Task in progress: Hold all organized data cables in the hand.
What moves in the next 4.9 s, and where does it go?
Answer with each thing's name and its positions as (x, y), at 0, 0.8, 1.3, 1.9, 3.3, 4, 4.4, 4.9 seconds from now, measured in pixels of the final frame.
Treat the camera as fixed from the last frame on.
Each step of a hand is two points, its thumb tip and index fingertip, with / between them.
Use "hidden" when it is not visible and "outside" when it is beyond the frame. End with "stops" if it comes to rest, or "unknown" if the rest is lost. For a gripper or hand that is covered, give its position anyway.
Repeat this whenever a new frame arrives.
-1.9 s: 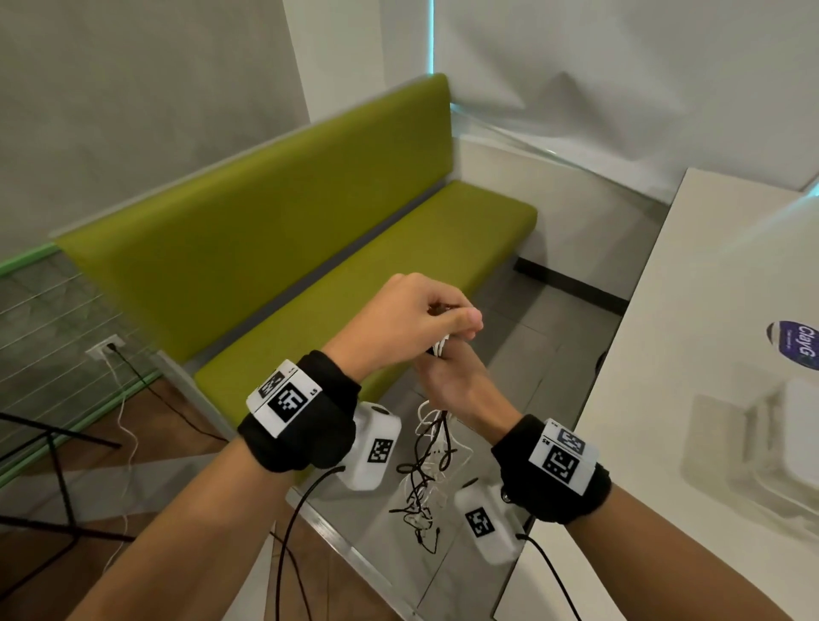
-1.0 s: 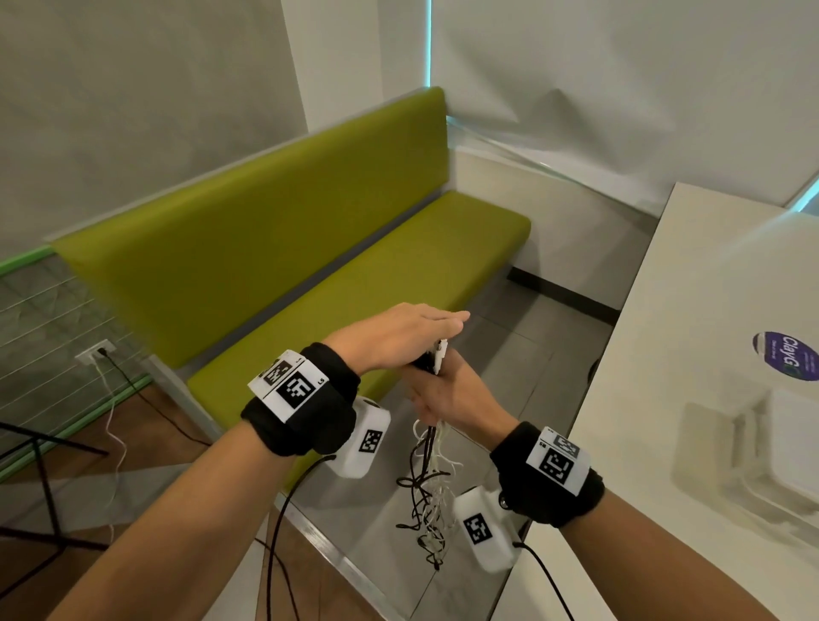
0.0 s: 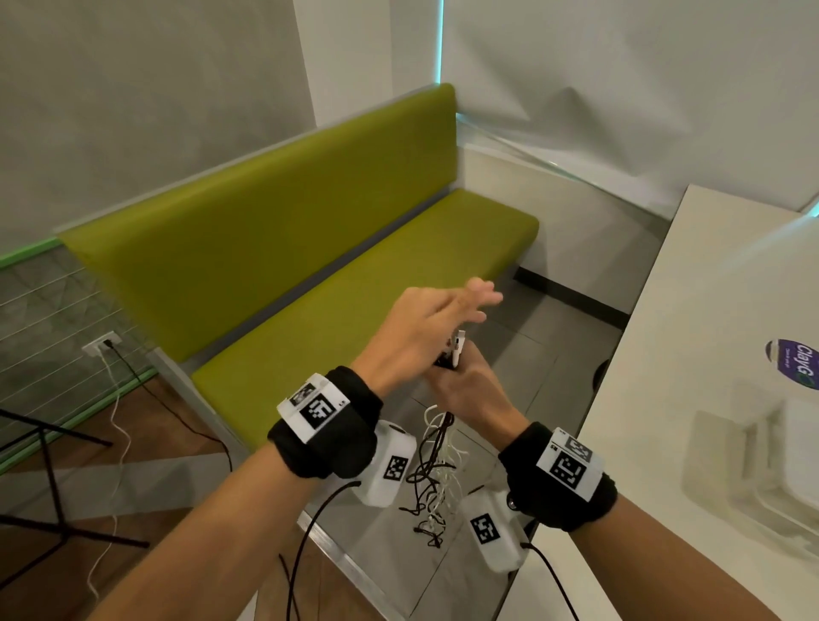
bundle of black and white data cables: (442, 429) (437, 421) (433, 425) (439, 420) (465, 433) (497, 407) (506, 409) (498, 409)
left hand: (481, 283)/(502, 301) (444, 314)/(456, 301) (436, 319)/(449, 304) (437, 323)/(464, 325) (508, 416)/(503, 417) (488, 436)/(481, 460) (446, 475)/(437, 495) (496, 451)/(514, 377)
right hand: (410, 359)/(417, 370) (414, 346)/(410, 364) (429, 340)/(415, 363) (434, 344)/(414, 357) (466, 320)/(489, 367) (487, 304)/(522, 350) (507, 295)/(551, 338) (475, 334)/(521, 374)

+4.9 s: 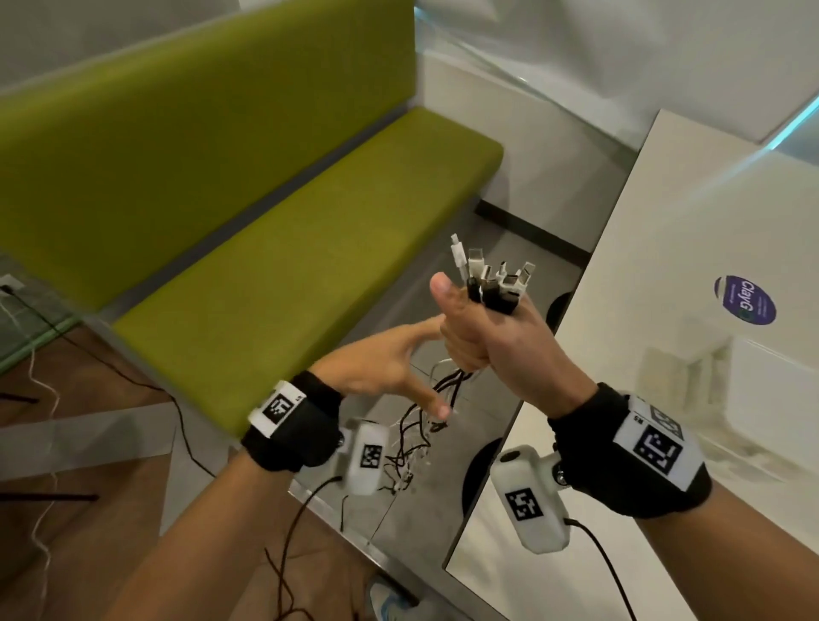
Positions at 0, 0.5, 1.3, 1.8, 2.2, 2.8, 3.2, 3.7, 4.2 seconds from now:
bundle of black and white data cables: (454, 378) (480, 370) (471, 356) (537, 318) (550, 320) (542, 330) (535, 318) (535, 318) (526, 306)
left hand: (452, 412)/(474, 328) (506, 356)/(490, 382) (441, 379)/(423, 406) (566, 382)/(565, 363) (544, 333)/(521, 379) (546, 346)/(529, 387) (526, 228)/(538, 198) (533, 244)/(556, 225) (528, 242)/(551, 230)
right hand: (427, 284)/(483, 334) (460, 289)/(510, 338) (471, 243)/(545, 303) (507, 251)/(527, 330) (549, 241)/(488, 294) (546, 237)/(545, 304) (500, 268)/(512, 313) (497, 293)/(504, 321) (490, 293)/(511, 313)

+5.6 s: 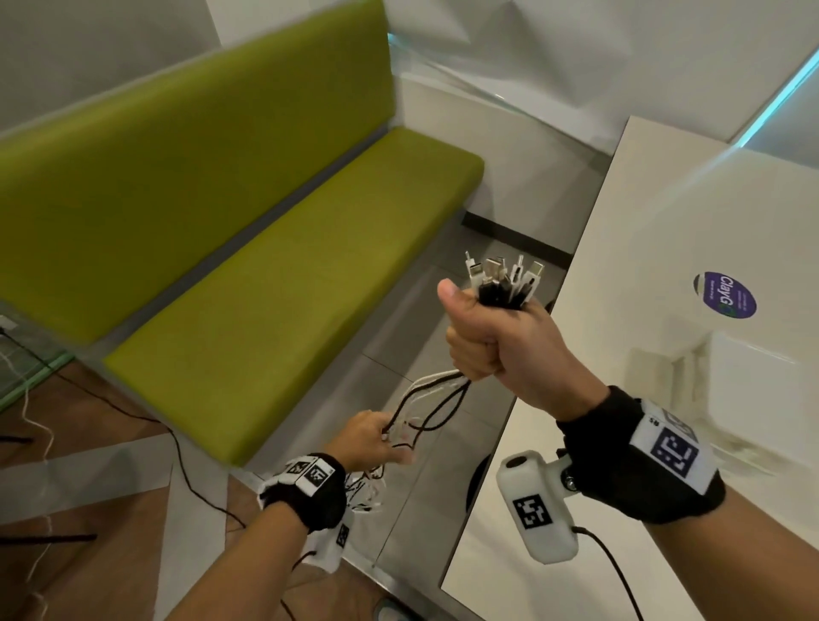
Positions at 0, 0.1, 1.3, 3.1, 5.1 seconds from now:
bundle of black and white data cables: (454, 380) (454, 385) (518, 401) (668, 429) (591, 387)
left hand: (416, 456)/(409, 434) (427, 451)/(425, 378) (506, 426)/(457, 450) (285, 463)/(276, 470) unknown
right hand: (437, 290)/(496, 333) (440, 295)/(495, 338) (555, 290)/(598, 353) (772, 307)/(774, 368) (575, 304)/(600, 316)

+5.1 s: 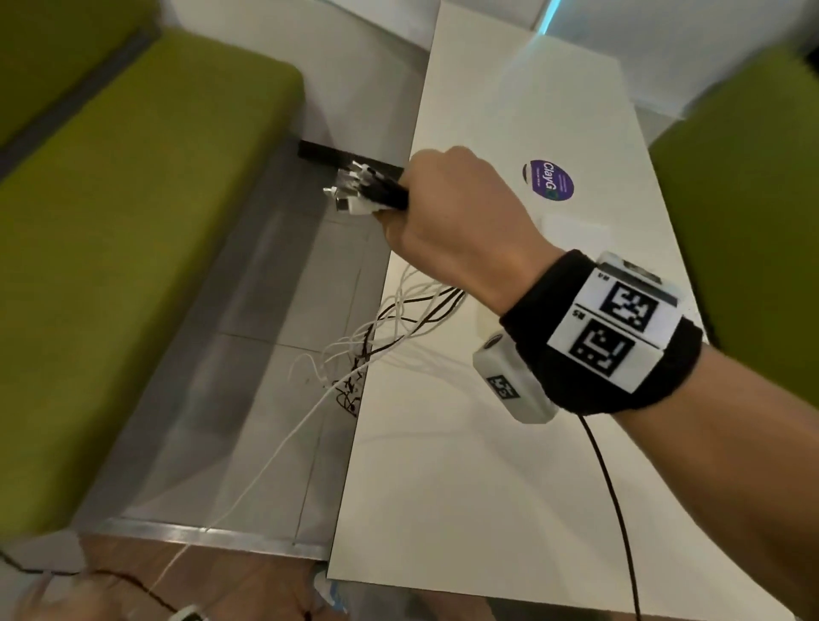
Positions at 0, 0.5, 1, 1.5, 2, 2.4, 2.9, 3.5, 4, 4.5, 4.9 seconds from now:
bundle of black and white data cables: (422, 302) (492, 439) (595, 516) (589, 436) (667, 472) (673, 473) (649, 507) (653, 512) (630, 472) (636, 473) (627, 486)
right hand: (380, 198)/(411, 207) (463, 324)/(528, 390) (686, 458)/(730, 532) (691, 388)/(734, 441) (712, 382)/(752, 443) (768, 387)/(749, 460) (667, 419)/(696, 471) (677, 485)/(638, 528) (612, 501)/(607, 490) (595, 483)/(623, 509) (587, 486)/(574, 495)

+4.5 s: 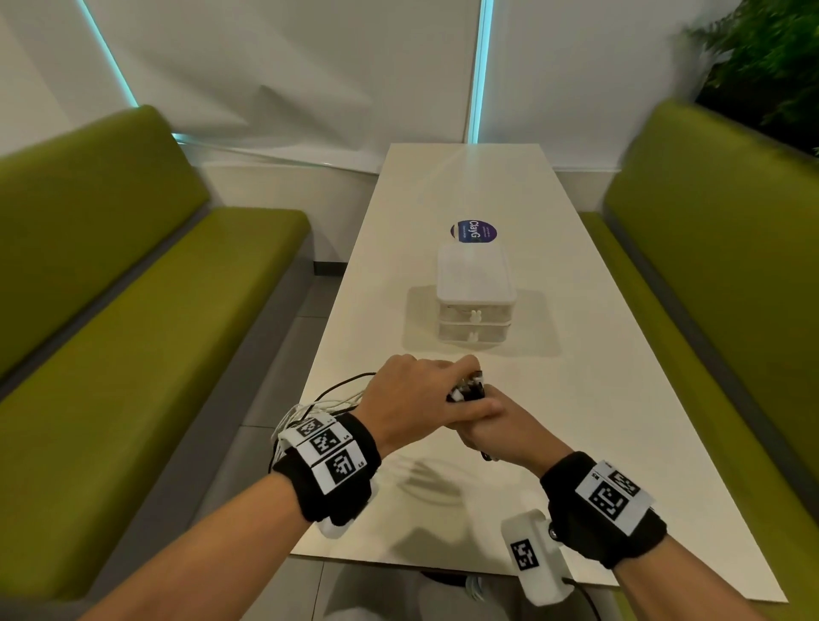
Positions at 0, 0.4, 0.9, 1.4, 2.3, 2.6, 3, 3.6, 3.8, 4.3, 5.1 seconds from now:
bundle of black and white data cables: (467, 392) (461, 404) (459, 381) (469, 376) (467, 394) (463, 391) (463, 396) (453, 396) (458, 407) (439, 391) (466, 412)
left hand: (499, 404)/(465, 378) (479, 379)/(449, 370) (489, 375)/(443, 378) (420, 354)/(415, 385) (449, 345)/(465, 383) (444, 343)/(462, 386) (459, 354)/(460, 405) (468, 409)/(454, 399) (452, 458)/(399, 448) (332, 408)/(294, 412) (424, 417)/(391, 426)
right hand: (450, 416)/(464, 426) (428, 410)/(418, 419) (442, 414)/(449, 415) (440, 385)/(466, 389) (456, 350)/(438, 356) (453, 342)/(425, 337) (455, 349)/(426, 371) (482, 321)/(475, 372) (494, 311)/(497, 370) (478, 299)/(496, 352) (456, 331)/(475, 364)

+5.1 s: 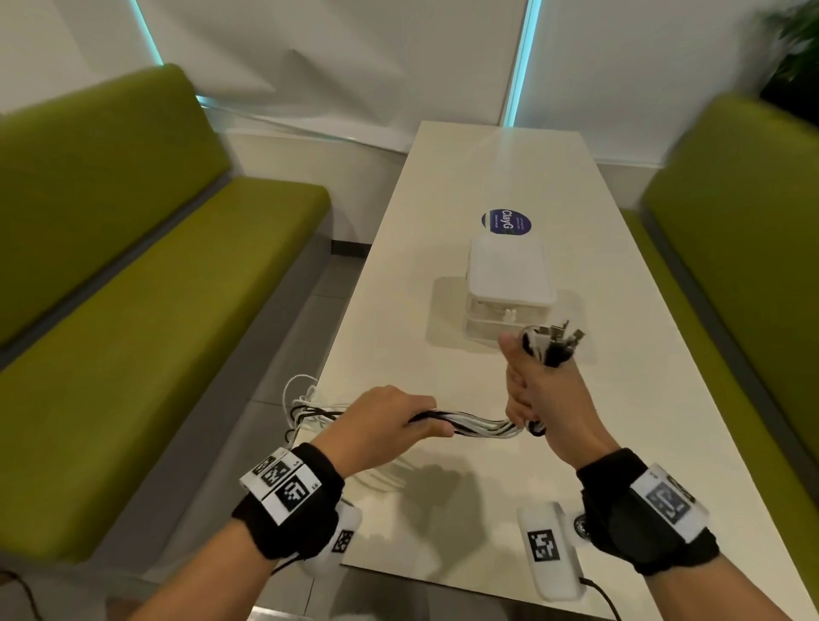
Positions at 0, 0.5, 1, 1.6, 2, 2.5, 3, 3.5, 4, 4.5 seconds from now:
bundle of black and white data cables: (502, 425) (487, 418) (493, 415) (494, 420) (502, 413) (504, 403) (498, 413) (501, 415) (509, 407) (511, 396)
left hand: (453, 425)/(415, 430) (483, 419)/(465, 416) (454, 425)/(426, 422) (450, 410)/(427, 424) (454, 410)/(406, 418) (451, 377)/(425, 420) (488, 379)/(485, 445) (502, 396)/(503, 407) (473, 402)/(448, 443) (515, 414)/(491, 446)
right hand: (498, 335)/(519, 374) (455, 377)/(449, 418) (439, 412)/(459, 442) (447, 414)/(448, 439) (461, 412)/(462, 435) (475, 360)/(488, 403) (488, 374)/(460, 365) (472, 384)/(445, 381) (510, 337)/(513, 385) (500, 330)/(517, 373)

